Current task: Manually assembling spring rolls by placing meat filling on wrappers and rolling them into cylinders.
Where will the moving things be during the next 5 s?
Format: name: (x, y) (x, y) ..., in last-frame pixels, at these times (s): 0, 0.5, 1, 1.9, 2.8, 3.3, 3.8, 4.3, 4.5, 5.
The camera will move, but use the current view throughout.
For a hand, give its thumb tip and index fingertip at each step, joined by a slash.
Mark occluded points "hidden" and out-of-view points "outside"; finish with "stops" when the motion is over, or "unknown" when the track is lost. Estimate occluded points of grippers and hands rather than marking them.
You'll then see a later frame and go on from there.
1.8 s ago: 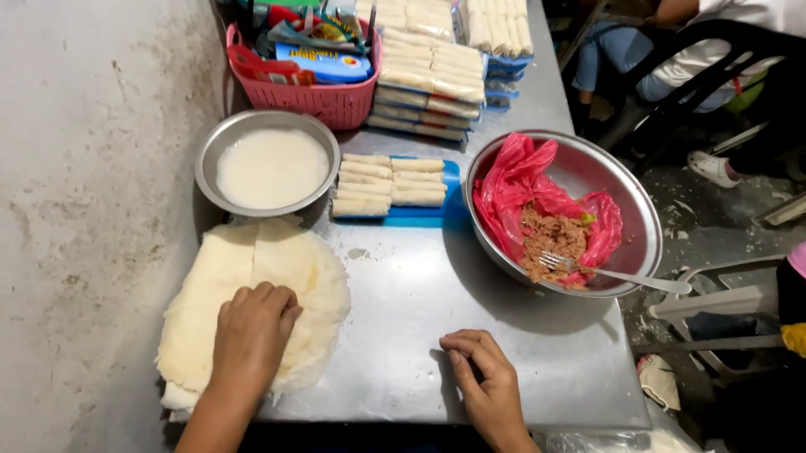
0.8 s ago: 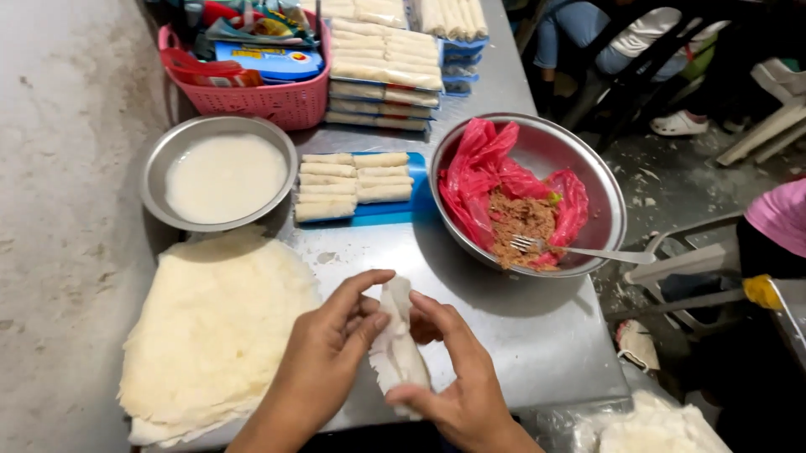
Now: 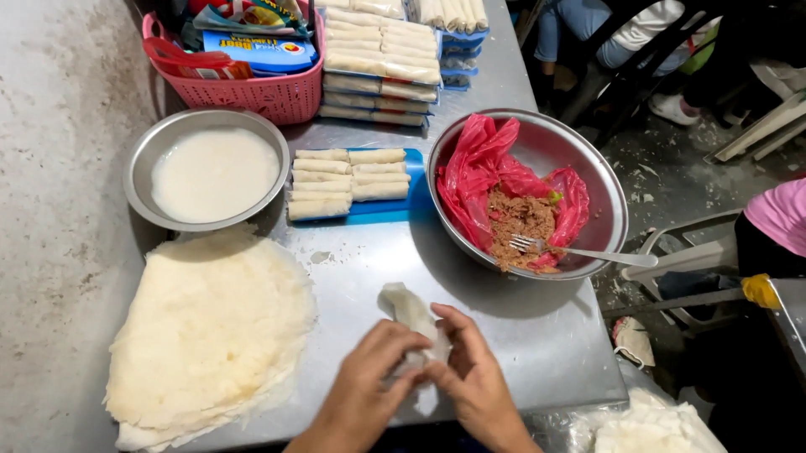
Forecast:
thin spring roll wrapper: (413, 330) (424, 315) (414, 340) (435, 311) stops
metal fork: (582, 252) (582, 252) (582, 252) (572, 254) (581, 247) (542, 205) (570, 183) (534, 208) (538, 223) (548, 262)
left hand: (421, 363)/(428, 341) (363, 317)/(377, 295) (383, 359)/(392, 333) (475, 196)/(464, 192) (463, 160)/(463, 164) (461, 219)/(445, 182) (423, 270)/(423, 237) (366, 342)/(376, 323) (366, 340)/(375, 322) (358, 361)/(371, 354)
right hand: (433, 353)/(439, 307) (491, 324)/(482, 312) (451, 369)/(426, 351) (589, 239)/(591, 237) (601, 249)/(594, 256) (534, 198)/(525, 198) (588, 177)/(575, 177) (551, 207)/(540, 207) (555, 224)/(538, 219) (559, 280)/(547, 257)

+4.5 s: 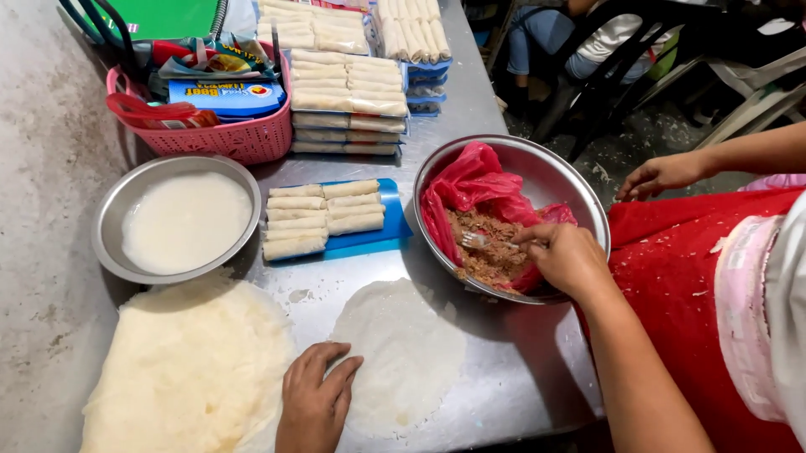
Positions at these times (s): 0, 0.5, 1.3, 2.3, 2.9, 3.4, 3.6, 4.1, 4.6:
thin spring roll wrapper: (397, 355) (397, 355) (397, 355) (397, 355) (397, 355) (384, 354) (383, 354) (381, 357) (386, 346)
metal fork: (514, 245) (522, 289) (481, 351) (502, 340) (571, 271) stops
dollop of meat filling: hidden (446, 278) (395, 380) (395, 380) (395, 380) (397, 383) hidden hidden hidden
left hand: (350, 377)/(358, 359) (343, 400)/(356, 391) (367, 390)/(360, 377) (367, 394)/(361, 381) (376, 413)/(370, 414) (376, 392)/(371, 395) (378, 363)/(372, 368) (386, 367)/(382, 375) (385, 349)/(387, 348)
right hand: (531, 245)/(515, 240) (536, 306)/(522, 284) (486, 352)/(474, 344) (543, 338)/(505, 328) (414, 428)/(432, 395) (431, 375)/(434, 386) (402, 382)/(413, 359) (392, 369)/(394, 366) (397, 347)/(402, 347)

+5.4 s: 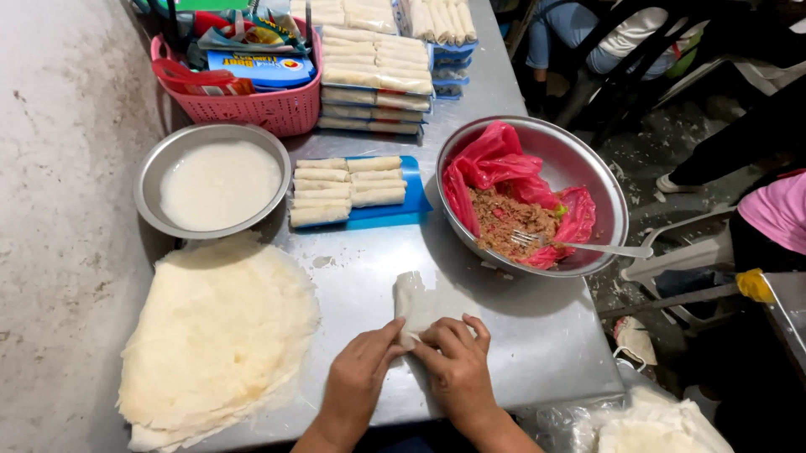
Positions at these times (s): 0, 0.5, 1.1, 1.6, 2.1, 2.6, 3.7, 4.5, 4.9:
thin spring roll wrapper: (426, 315) (434, 317) (419, 315) (421, 325) (424, 319) (427, 310) hidden (394, 334) (409, 332)
left hand: (401, 350)/(400, 325) (417, 349)/(445, 332) (419, 353)/(426, 331) (410, 354)/(409, 342) (410, 340)/(413, 325) (402, 327)/(416, 308) (389, 346)/(405, 336) (391, 349)/(398, 341) (390, 345)/(397, 341)
right hand: (420, 345)/(410, 345) (451, 334)/(459, 335) (445, 341)/(448, 341) (436, 346)/(434, 332) (442, 336)/(438, 323) (440, 332)/(441, 311) (231, 186)/(238, 202) (408, 338)/(386, 319) (429, 318)/(404, 307)

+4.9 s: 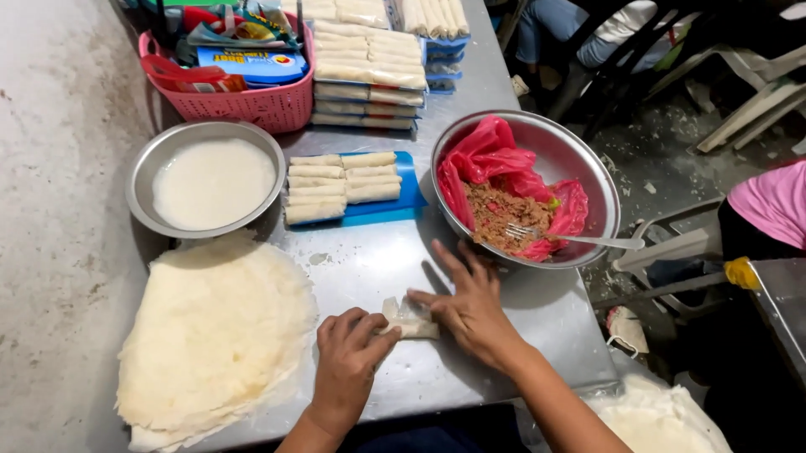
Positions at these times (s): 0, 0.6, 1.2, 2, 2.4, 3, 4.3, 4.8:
thin spring roll wrapper: (409, 325) (413, 324) (409, 306) (373, 209) stops
torn spring roll wrapper: hidden hidden hidden (235, 330) (233, 323) (359, 305) (165, 336) (325, 341)
thin spring roll wrapper: hidden hidden hidden hidden hidden (383, 286) (369, 240) (241, 297)
left hand: (390, 338)/(397, 334) (395, 328)/(397, 322) (391, 312)/(398, 302) (272, 367)/(256, 349) (259, 349)/(255, 358) (381, 284)/(370, 270) (179, 340)/(140, 317) (314, 312)/(313, 277)
right hand: (429, 311)/(403, 300) (423, 327)/(424, 313) (423, 308)/(421, 293) (397, 215)/(377, 206) (371, 208)/(367, 195) (398, 305)/(398, 288) (384, 187)/(380, 159) (342, 334)/(339, 264)

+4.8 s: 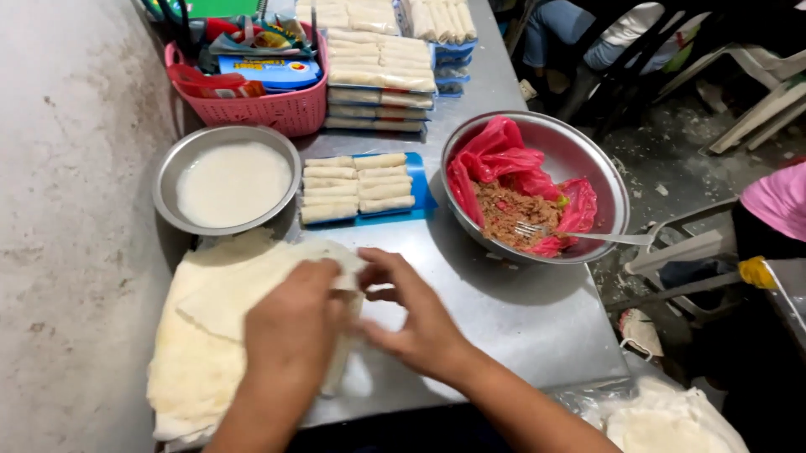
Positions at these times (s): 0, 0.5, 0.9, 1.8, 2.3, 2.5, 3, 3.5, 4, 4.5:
metal fork: (583, 235) (583, 235) (583, 235) (583, 235) (583, 235) (583, 235) (583, 235) (596, 190) (586, 198) (588, 210)
torn spring roll wrapper: (343, 333) (493, 318) (455, 324) (468, 344) (423, 309) (420, 295) (423, 304) stops
left hand: (333, 305)/(331, 271) (436, 293)/(440, 301) (437, 274)/(438, 266) (431, 357)/(466, 329) (390, 277)/(390, 248) (409, 347)/(407, 316) (431, 366)/(424, 358) (421, 373)/(419, 367) stops
right hand: (362, 322)/(357, 257) (506, 292)/(497, 287) (504, 267)/(490, 261) (479, 351)/(477, 321) (466, 278)/(465, 259) (460, 314)/(447, 297) (520, 318)/(490, 313) (604, 201)/(607, 201) (592, 193)/(575, 197) (589, 213)/(578, 208)

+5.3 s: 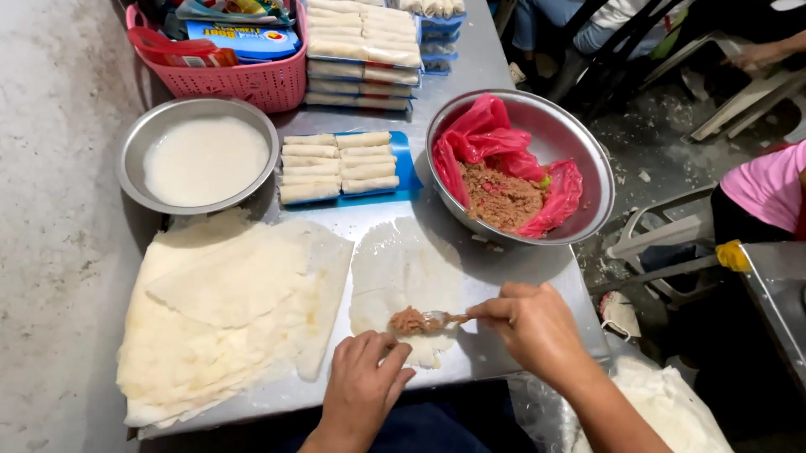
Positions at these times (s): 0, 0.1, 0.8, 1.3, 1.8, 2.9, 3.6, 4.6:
metal fork: (471, 316) (466, 322) (483, 323) (516, 279) (563, 207) stops
torn spring roll wrapper: (405, 287) (405, 287) (409, 285) (407, 286) (411, 275) (408, 258) (416, 302) (412, 304)
left hand: (402, 369)/(404, 353) (407, 356)/(400, 354) (406, 327)/(404, 322) (409, 341)/(402, 339) (405, 295)/(402, 294) (407, 275)/(402, 263) (402, 326)/(402, 309) (404, 333)/(404, 312)
right hand: (482, 316)/(469, 312) (480, 323)/(460, 320) (495, 315)/(483, 316) (547, 278)/(522, 271) (426, 314)/(429, 308) (412, 269)/(413, 264) (418, 332)/(407, 323) (426, 321)/(429, 310)

